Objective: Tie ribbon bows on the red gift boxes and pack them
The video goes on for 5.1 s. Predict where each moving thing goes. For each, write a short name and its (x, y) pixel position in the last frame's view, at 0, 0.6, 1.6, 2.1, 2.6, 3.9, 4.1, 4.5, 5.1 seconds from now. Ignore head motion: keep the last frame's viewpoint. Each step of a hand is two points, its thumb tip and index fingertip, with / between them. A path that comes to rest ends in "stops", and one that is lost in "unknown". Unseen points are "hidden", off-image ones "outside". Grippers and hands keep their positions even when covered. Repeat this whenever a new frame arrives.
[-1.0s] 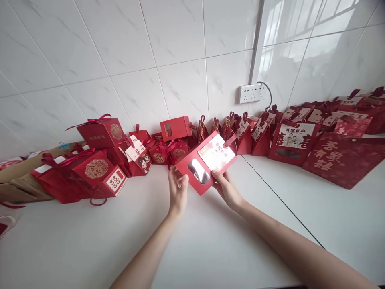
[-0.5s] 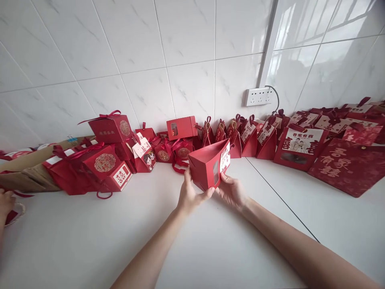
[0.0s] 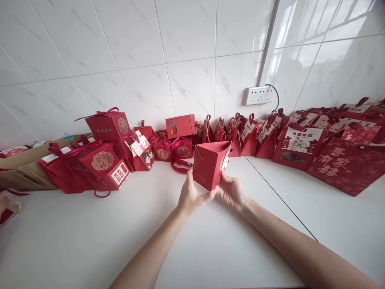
red triangular gift box with window and white card: (212, 164) (209, 158) (197, 157) (199, 170) (200, 162) (202, 154) (193, 153) (197, 151) (200, 152)
left hand: (216, 189)/(199, 165) (193, 174)/(195, 168) (200, 177)/(188, 164) (195, 190)/(191, 172) (175, 166)/(192, 165) (199, 176)/(201, 171) (183, 165)/(200, 170) (185, 164)/(201, 171) (195, 174)/(204, 171)
right hand: (217, 171)/(210, 167) (216, 169)/(209, 162) (214, 170)/(203, 172) (218, 176)/(213, 168) (219, 170)/(216, 174) (223, 163)/(213, 160) (216, 172)/(205, 170) (218, 171)/(205, 170) (219, 170)/(206, 164)

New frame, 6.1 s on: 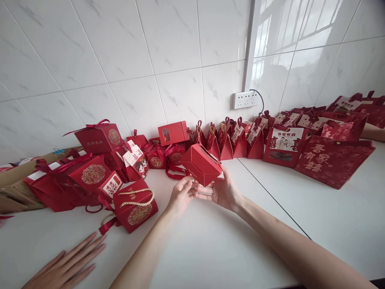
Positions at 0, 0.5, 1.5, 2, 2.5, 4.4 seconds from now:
red triangular gift box with window and white card: (202, 164) (198, 163) (206, 174) (199, 166) hidden (204, 175)
left hand: (192, 178)/(195, 180) (185, 173)/(198, 177) (202, 195)/(191, 177) (177, 172)/(186, 170) unknown
right hand: (218, 163)/(197, 174) (199, 185)/(201, 173) (212, 185)/(204, 179) (210, 182)/(195, 179) (214, 174)/(197, 180) (205, 174)/(204, 184)

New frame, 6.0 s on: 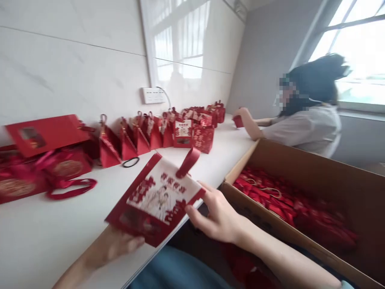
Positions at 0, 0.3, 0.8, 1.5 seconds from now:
red triangular gift box with window and white card: (156, 200) (223, 207) (308, 175) (352, 225)
left hand: (147, 230)/(153, 212) (210, 230)/(207, 214) (264, 204)/(257, 188) (261, 206)/(260, 205)
right hand: (187, 205)/(185, 201) (267, 226)/(257, 216) (348, 177)/(361, 195) (362, 218)/(380, 226)

